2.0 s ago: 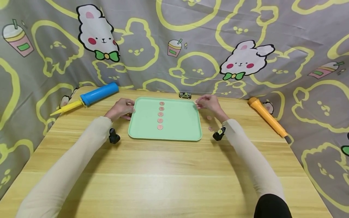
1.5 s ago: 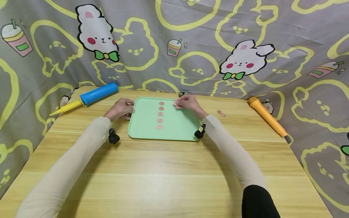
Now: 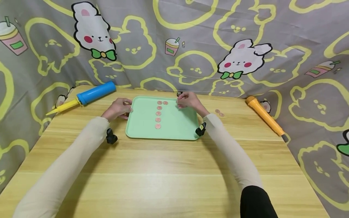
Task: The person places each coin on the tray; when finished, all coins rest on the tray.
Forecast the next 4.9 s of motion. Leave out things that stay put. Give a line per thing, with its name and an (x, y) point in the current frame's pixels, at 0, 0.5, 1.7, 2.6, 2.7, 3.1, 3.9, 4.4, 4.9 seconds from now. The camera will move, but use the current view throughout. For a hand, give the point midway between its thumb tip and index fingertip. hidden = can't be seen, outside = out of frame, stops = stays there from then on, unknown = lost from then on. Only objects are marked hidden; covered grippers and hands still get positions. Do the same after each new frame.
copper coin: (218, 111) hidden (218, 111) (216, 109) (216, 108) (200, 102) (169, 107) (165, 108) (166, 109)
right hand: (178, 101) (194, 100) (218, 110) (217, 109) (217, 108) (201, 101) (170, 105) (167, 108) (167, 109)

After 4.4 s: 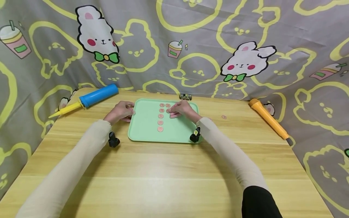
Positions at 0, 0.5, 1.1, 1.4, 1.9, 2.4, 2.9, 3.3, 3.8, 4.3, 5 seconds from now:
copper coin: (224, 117) (224, 117) (224, 117) (224, 117) (224, 117) (224, 117) (223, 116) (224, 116) (226, 114) (227, 114) (202, 107)
right hand: (169, 110) (169, 112) (178, 105) (192, 103) (219, 105) (229, 112) (225, 116) (225, 117) (227, 116) (228, 113) (204, 106)

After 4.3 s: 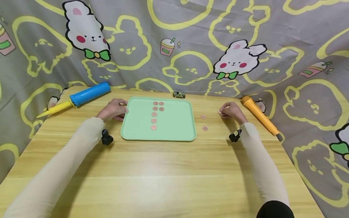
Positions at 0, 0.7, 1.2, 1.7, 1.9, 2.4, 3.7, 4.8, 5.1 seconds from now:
copper coin: (220, 112) (195, 105) (167, 112) (163, 115) stops
copper coin: (203, 117) (203, 117) (203, 117) (203, 117) (203, 117) (203, 117) (203, 117) (204, 116) (198, 111)
right hand: (221, 111) (197, 104) (168, 111) (164, 114) (164, 114) (164, 115) (198, 105) (205, 115) (199, 108)

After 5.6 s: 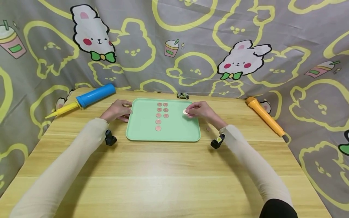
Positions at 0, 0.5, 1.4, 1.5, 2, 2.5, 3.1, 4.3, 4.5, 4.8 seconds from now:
copper coin: (185, 112) (169, 120) (166, 122) stops
copper coin: (209, 129) (209, 129) (209, 129) (209, 129) (209, 129) (209, 129) (209, 129) (207, 127) (207, 127) (208, 121)
right hand: (187, 111) (170, 119) (172, 117) (175, 116) (191, 115) (204, 114) (210, 127) (207, 129) (208, 129) (212, 122)

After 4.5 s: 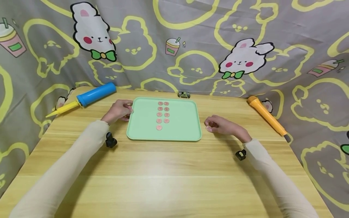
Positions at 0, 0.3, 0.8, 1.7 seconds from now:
copper coin: (208, 126) (210, 120) (189, 121) (168, 127)
right hand: (209, 129) (213, 121) (188, 120) (167, 127)

